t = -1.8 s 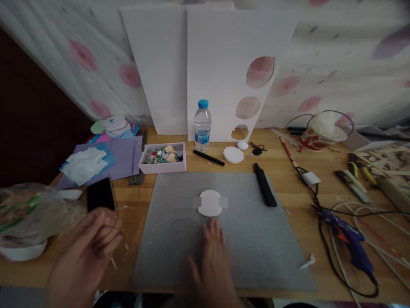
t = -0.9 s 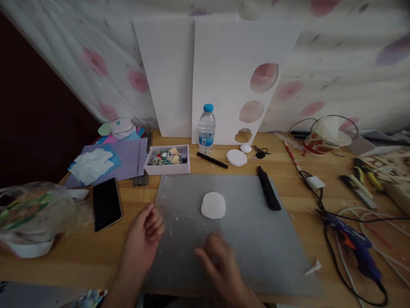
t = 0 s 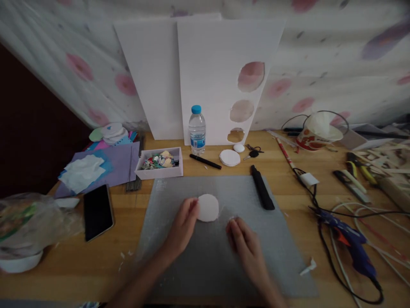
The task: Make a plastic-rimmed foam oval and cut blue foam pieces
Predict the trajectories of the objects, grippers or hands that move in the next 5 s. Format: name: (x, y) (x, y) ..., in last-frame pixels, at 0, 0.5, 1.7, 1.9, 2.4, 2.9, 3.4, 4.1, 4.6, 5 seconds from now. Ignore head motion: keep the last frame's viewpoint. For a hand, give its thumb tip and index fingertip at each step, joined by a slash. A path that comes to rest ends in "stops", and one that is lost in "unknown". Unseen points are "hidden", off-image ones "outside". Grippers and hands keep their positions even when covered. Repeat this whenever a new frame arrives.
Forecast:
white foam oval: (208, 208) (197, 197) (199, 204) (199, 206) (198, 206) (201, 204) (200, 208) (198, 205) stops
thin curled clear plastic strip: (231, 220) (232, 186) (210, 213) (210, 213) (207, 212) (208, 210) (206, 210) (204, 210) (200, 209) (198, 210)
left hand: (200, 207)/(202, 205) (202, 196)/(202, 187) (197, 202)/(210, 193) (198, 200)/(210, 194) (195, 197)/(208, 193) (198, 197)/(209, 188) (195, 195)/(210, 193) (196, 192)/(206, 192) (192, 193)/(204, 192) (191, 194)/(204, 194)
right hand: (230, 222)/(228, 237) (231, 188)/(235, 203) (217, 200)/(218, 214) (217, 199)/(218, 213) (213, 199)/(215, 200) (216, 198)/(218, 204) (213, 199)/(215, 204) (218, 202)/(214, 201) (213, 199)/(209, 199) (212, 202)/(208, 202)

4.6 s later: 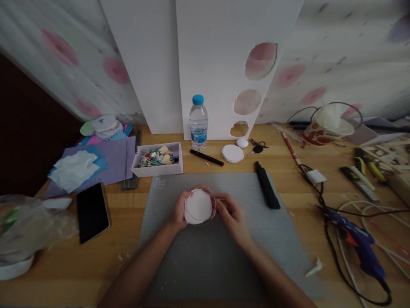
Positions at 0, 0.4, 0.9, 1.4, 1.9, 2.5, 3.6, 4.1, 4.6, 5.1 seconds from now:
white foam oval: (199, 207) (197, 208) (201, 213) (204, 210) (206, 211) (206, 213) (196, 207) (197, 207) (201, 197) (193, 194)
thin curled clear plastic strip: (202, 210) (201, 212) (208, 220) (211, 218) (214, 219) (217, 220) (200, 212) (203, 212) (211, 207) (223, 187)
left hand: (194, 193)/(207, 192) (193, 194)/(206, 194) (199, 200)/(213, 198) (201, 195)/(212, 194) (202, 197)/(213, 195) (206, 200)/(214, 197) (193, 196)/(202, 191) (194, 193)/(204, 190) (192, 187)/(210, 184) (182, 187)/(203, 182)
right hand: (216, 200)/(212, 199) (215, 203)/(210, 203) (211, 206)/(214, 206) (214, 204)/(214, 203) (215, 201)/(217, 204) (214, 201)/(216, 202) (208, 213)/(214, 221) (209, 209)/(214, 218) (216, 201)/(219, 213) (231, 188)/(233, 201)

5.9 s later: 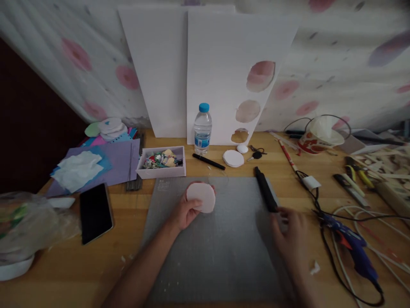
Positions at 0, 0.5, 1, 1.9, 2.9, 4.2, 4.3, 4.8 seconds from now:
white foam oval: (201, 198) (201, 194) (203, 198) (206, 205) (202, 203) (203, 206) stops
black utility knife: (266, 191) (266, 193) (250, 194) (236, 201) (219, 212) (222, 213) (223, 213) (243, 202)
left hand: (203, 202)/(203, 183) (196, 187)/(195, 184) unknown
right hand: (272, 215)/(275, 211) (269, 191)/(262, 193) (249, 197)/(248, 199) (235, 212)/(230, 197) (223, 221)/(218, 205) (227, 221)/(221, 204) (227, 222)/(221, 205) (242, 209)/(241, 195)

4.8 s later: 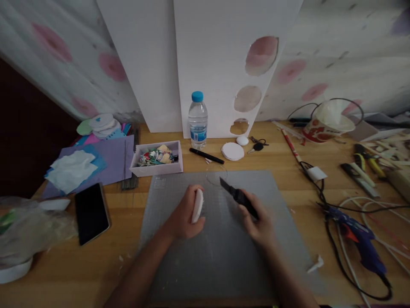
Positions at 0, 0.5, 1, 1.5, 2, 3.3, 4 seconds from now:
white foam oval: (197, 205) (199, 204) (195, 204) (180, 195) (183, 193) (195, 203) (194, 202)
thin curled clear plastic strip: (217, 178) (217, 178) (217, 178) (217, 178) hidden (207, 205) (210, 203)
black utility knife: (242, 198) (264, 185) (261, 186) (251, 186) (249, 197) stops
left hand: (199, 220)/(204, 192) (211, 221)/(202, 179) (202, 200)/(195, 192) (174, 180)/(187, 178) (175, 180)/(187, 175) (192, 187)/(203, 187) (192, 187)/(202, 186)
right hand: (241, 206)/(239, 191) (257, 190)/(260, 182) (255, 197)/(256, 179) (249, 192)/(251, 177) (209, 192)/(208, 187) (205, 218)/(194, 217) (217, 202)/(215, 201)

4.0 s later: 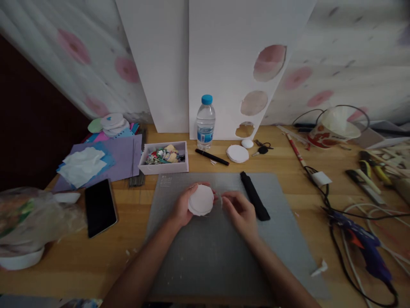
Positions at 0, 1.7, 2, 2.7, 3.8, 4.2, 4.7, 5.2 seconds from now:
white foam oval: (201, 200) (193, 190) (193, 191) (197, 195) (211, 199) stops
thin curled clear plastic strip: (218, 200) (220, 185) stops
blue hot glue gun: (362, 236) (362, 236) (370, 233) (389, 224) (248, 196) (246, 196) stops
left hand: (199, 185)/(208, 185) (190, 183)/(192, 175) (178, 182)/(196, 176) (180, 188)/(201, 180) (205, 204)/(211, 183) stops

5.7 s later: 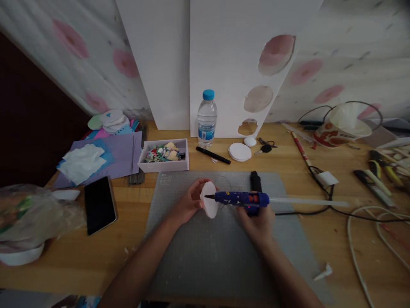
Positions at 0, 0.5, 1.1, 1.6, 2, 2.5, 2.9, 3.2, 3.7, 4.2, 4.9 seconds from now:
white foam oval: (209, 199) (208, 198) (206, 197) (204, 194) (203, 192) (200, 190) (201, 190) (202, 190) (202, 191) (201, 190) (199, 189)
left hand: (203, 205)/(210, 182) (201, 203)/(210, 182) (197, 200)/(207, 179) (194, 197)/(205, 178) (190, 194)/(203, 176) (185, 189)/(202, 174) (187, 190)/(202, 174) (189, 192)/(203, 175) (188, 190)/(203, 175) (185, 188)/(202, 174) (181, 185)/(202, 174)

